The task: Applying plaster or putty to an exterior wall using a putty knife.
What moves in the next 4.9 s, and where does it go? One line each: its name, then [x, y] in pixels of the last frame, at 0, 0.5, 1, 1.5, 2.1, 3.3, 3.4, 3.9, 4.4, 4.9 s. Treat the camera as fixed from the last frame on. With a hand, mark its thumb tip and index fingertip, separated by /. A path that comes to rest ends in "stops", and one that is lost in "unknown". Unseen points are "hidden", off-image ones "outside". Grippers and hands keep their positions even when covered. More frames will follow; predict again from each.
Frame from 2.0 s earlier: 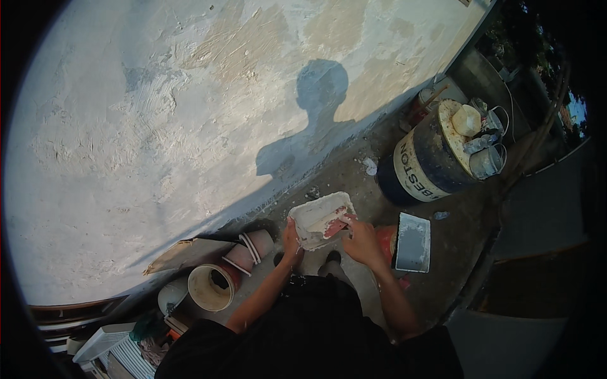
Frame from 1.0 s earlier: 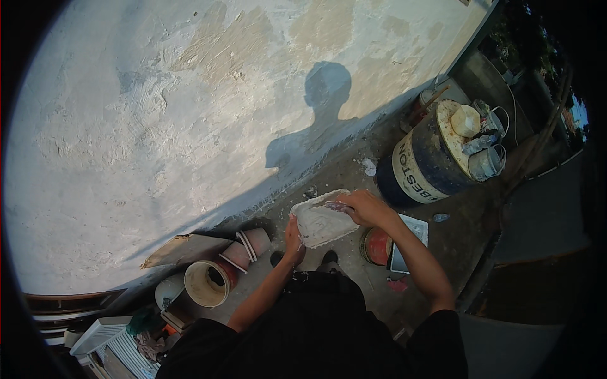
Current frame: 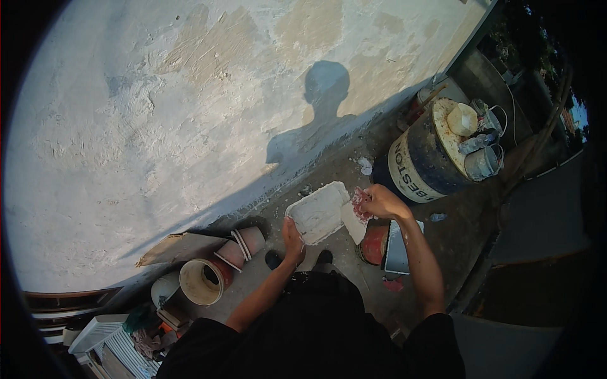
white rectangular putty tray: [318, 214] [319, 213] [322, 214] [325, 212] [325, 213] [298, 210] [286, 209] [259, 208] [249, 204] [254, 207]
red-handled putty knife: [358, 212] [351, 204] [351, 198] [344, 203] [327, 213] [305, 205] [298, 191] [265, 78] [233, 99] [291, 74]
left hand: [286, 217]/[300, 212] [289, 214]/[304, 209] [292, 214]/[307, 209] [296, 215]/[307, 211] [298, 215]/[310, 212] [271, 213]/[282, 207] [255, 211]/[270, 205] [223, 213]/[240, 205] [215, 209]/[231, 201] [218, 214]/[236, 205]
right hand: [363, 209]/[365, 210] [361, 203]/[361, 201] [362, 195]/[360, 190] [353, 201]/[351, 199] [334, 210]/[333, 209] [314, 203]/[310, 200] [307, 189]/[303, 184] [261, 93]/[264, 85] [233, 121]/[233, 110] [288, 85]/[295, 75]

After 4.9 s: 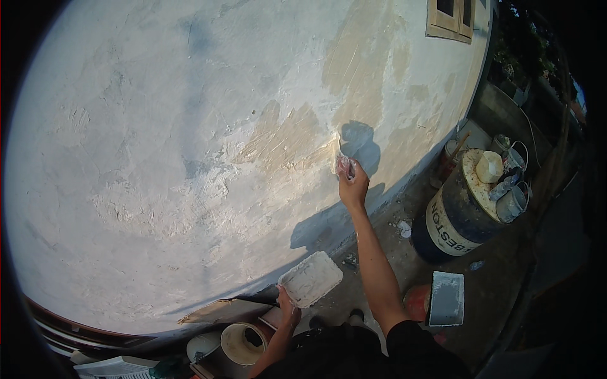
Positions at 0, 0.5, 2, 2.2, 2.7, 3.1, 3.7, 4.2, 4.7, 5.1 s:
white rectangular putty tray: [311, 280] [304, 281] [300, 286] [305, 283] [307, 282] [301, 283] [298, 285] [302, 282] stops
red-handled putty knife: [343, 159] [284, 180] [283, 194] [335, 172] [293, 170] [299, 181] [263, 195] [320, 155] [300, 179] [313, 172]
right hand: [342, 170]/[347, 160] [285, 201]/[283, 189] [289, 212]/[289, 202] [338, 185]/[341, 177] [289, 188]/[292, 182] [309, 195]/[310, 187] [272, 217]/[270, 208] [320, 172]/[321, 165] [311, 185]/[311, 179] [318, 173]/[317, 168]

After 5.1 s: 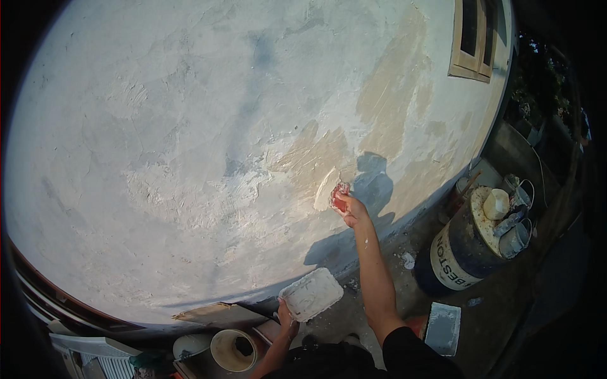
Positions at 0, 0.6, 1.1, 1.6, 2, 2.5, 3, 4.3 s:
white rectangular putty tray: [311, 295] [314, 294] [306, 296] [334, 291] [370, 298] [381, 294] [391, 293] [383, 286]
red-handled putty knife: [332, 192] [371, 185] [286, 216] [372, 277] [386, 282] [414, 284] [424, 293] [391, 301]
left hand: [278, 298]/[293, 292] [280, 297]/[295, 290] [278, 297]/[294, 290] [301, 293]/[316, 290] [338, 295]/[350, 296] [352, 295]/[361, 289] [363, 296]/[370, 291] [358, 294]/[366, 287]
right hand: [337, 193]/[337, 189] [366, 192]/[370, 188] [285, 235]/[286, 226] [381, 273]/[379, 264] [398, 281]/[392, 274] [423, 282]/[417, 274] [432, 285]/[431, 279] [396, 298]/[392, 290]

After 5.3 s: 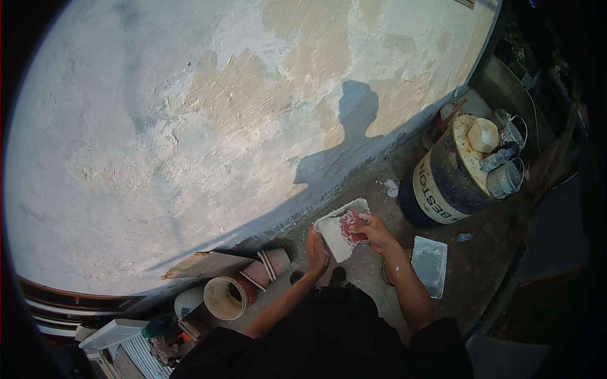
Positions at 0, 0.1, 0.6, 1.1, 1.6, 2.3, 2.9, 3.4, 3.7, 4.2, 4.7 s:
white rectangular putty tray: [343, 223] [340, 222] [304, 228] [264, 234] [261, 227] [258, 234] stops
red-handled putty knife: [341, 233] [340, 232] [316, 199] [242, 146] [261, 161] [212, 153] [250, 126] [233, 150] [219, 150] [257, 131] [223, 181]
left hand: [314, 232]/[324, 224] [310, 233]/[319, 224] [272, 236]/[284, 227] [237, 246]/[250, 235] [229, 238]/[244, 227] [229, 241]/[244, 231] [225, 243]/[240, 233] stops

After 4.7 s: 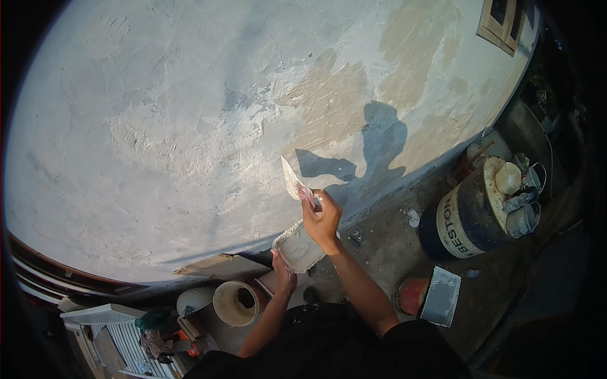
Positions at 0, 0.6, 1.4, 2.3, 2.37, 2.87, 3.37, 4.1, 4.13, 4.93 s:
white rectangular putty tray: [303, 246] [351, 251] [363, 256] [360, 253] [360, 252] [356, 251] [358, 250] [355, 247] [354, 247] [349, 245]
red-handled putty knife: [297, 185] [375, 235] [366, 247] [385, 236] [385, 239] [387, 247] [392, 249] [366, 262] [365, 262] [354, 255]
left hand: [272, 249]/[288, 240] [317, 250]/[329, 245] [330, 251]/[343, 247] [326, 253]/[338, 246] [326, 253]/[337, 246] [326, 254]/[336, 247] [326, 256]/[335, 247] [326, 258]/[332, 249] [325, 258]/[331, 249] [321, 256]/[327, 245]
right hand: [308, 200]/[310, 196] [379, 241]/[375, 231] [377, 247]/[370, 243] [393, 239]/[388, 230] [393, 240]/[389, 231] [395, 241]/[392, 232] [399, 244]/[399, 240] [374, 258]/[371, 255] [373, 258]/[369, 254] [360, 251]/[358, 245]

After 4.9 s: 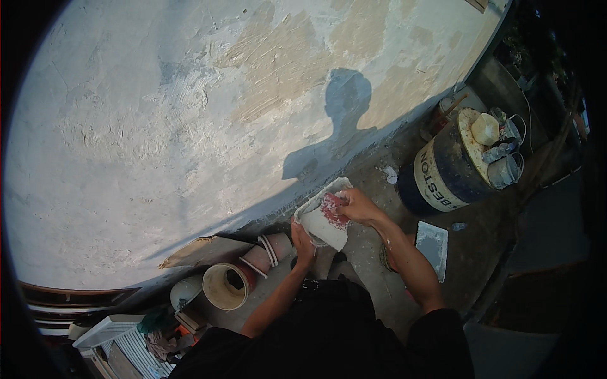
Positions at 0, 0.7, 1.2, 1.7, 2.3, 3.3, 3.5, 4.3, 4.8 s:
white rectangular putty tray: [322, 208] [325, 203] [297, 200] [269, 206] [269, 207] [263, 218] [268, 212] stops
red-handled putty knife: [328, 218] [329, 212] [316, 185] [256, 126] [280, 140] [239, 140] [276, 131] [339, 124] [311, 106]
left hand: [295, 223]/[300, 211] [297, 220]/[300, 210] [267, 203]/[283, 193] [239, 214]/[254, 206] [237, 214]/[252, 205] [234, 223]/[248, 215] [235, 222]/[247, 213] unknown
right hand: [334, 212]/[330, 206] [336, 205]/[333, 198] [325, 182]/[322, 175] [251, 136]/[256, 128] [285, 157]/[289, 152] [243, 159]/[245, 152] [283, 143]/[286, 139] [342, 129]/[345, 124] [303, 113]/[309, 109]

